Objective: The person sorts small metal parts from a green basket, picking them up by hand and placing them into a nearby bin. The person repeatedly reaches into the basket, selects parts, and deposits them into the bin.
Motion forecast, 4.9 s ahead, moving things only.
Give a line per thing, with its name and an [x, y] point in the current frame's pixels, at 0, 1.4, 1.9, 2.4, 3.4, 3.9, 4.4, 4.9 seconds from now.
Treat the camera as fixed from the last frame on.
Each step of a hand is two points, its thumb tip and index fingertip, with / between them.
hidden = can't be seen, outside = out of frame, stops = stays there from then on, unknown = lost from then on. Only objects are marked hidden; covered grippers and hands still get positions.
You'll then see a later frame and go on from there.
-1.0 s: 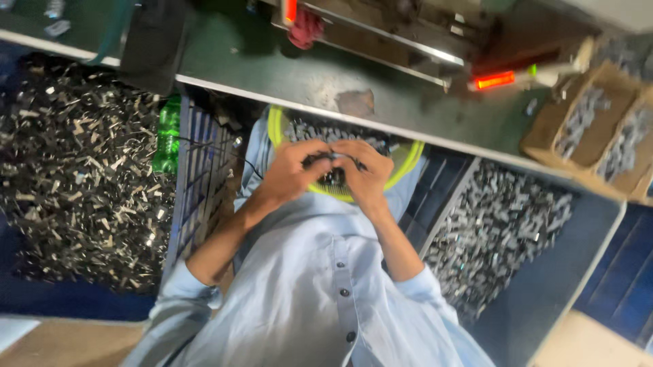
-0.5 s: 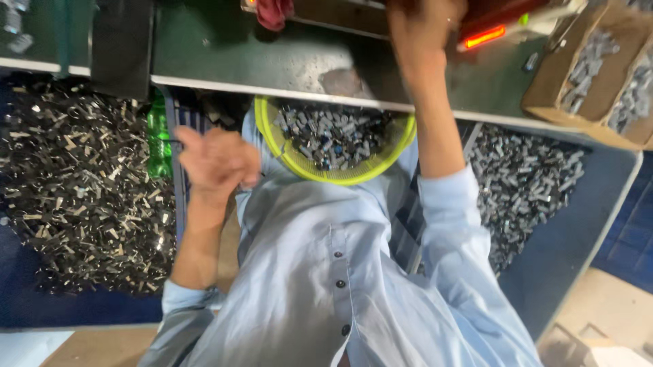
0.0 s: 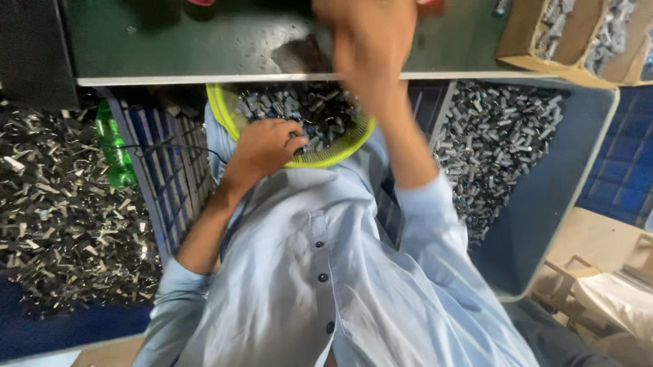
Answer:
thin metal pick tool: hidden [230, 128] hidden hidden hidden hidden hidden [220, 161]
small grey part: hidden hidden hidden hidden hidden [297, 101] [311, 6] outside
left hand: [303, 139]/[297, 137] [238, 121]/[228, 114] [245, 113]/[246, 126] [231, 119]/[234, 128] [254, 139]/[247, 130] [186, 136]/[191, 131] [222, 174]/[241, 161] [214, 172]/[222, 159]
right hand: [343, 69]/[322, 54] [268, 106]/[277, 107] unknown

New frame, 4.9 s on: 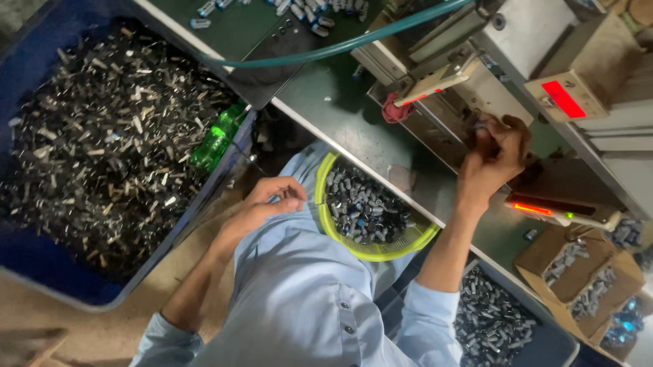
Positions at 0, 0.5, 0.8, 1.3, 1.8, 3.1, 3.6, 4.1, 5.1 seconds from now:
thin metal pick tool: [304, 202] [290, 207] [321, 205] hidden hidden hidden hidden hidden [363, 210]
left hand: [297, 206]/[303, 201] [300, 199]/[301, 193] [322, 204]/[321, 200] [335, 211]/[333, 208] [349, 211]/[350, 201] [309, 207]/[318, 224] [371, 221]/[364, 216] [365, 221]/[361, 214] [358, 212]/[358, 208]
right hand: [482, 138]/[485, 127] [363, 220]/[366, 215] [369, 215]/[376, 210] [356, 180]/[368, 187] [368, 209]/[368, 201] [444, 201]/[460, 214] unknown

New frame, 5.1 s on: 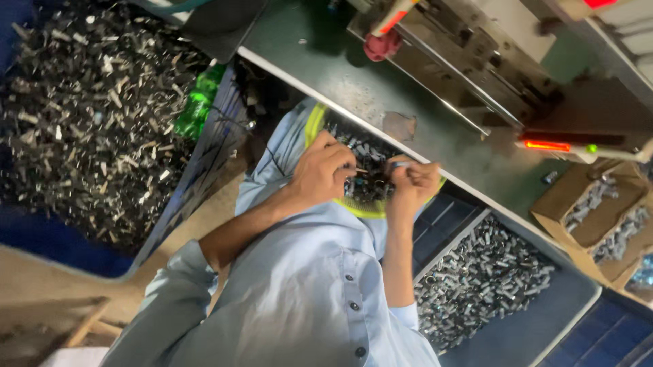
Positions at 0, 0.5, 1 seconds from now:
small grey part: [401, 165] [516, 41] hidden
left hand: [349, 171]/[348, 168] [344, 154]/[347, 168] [347, 156]/[348, 165]
right hand: [398, 164]/[415, 169] [511, 46]/[529, 43] [443, 133]/[446, 127]

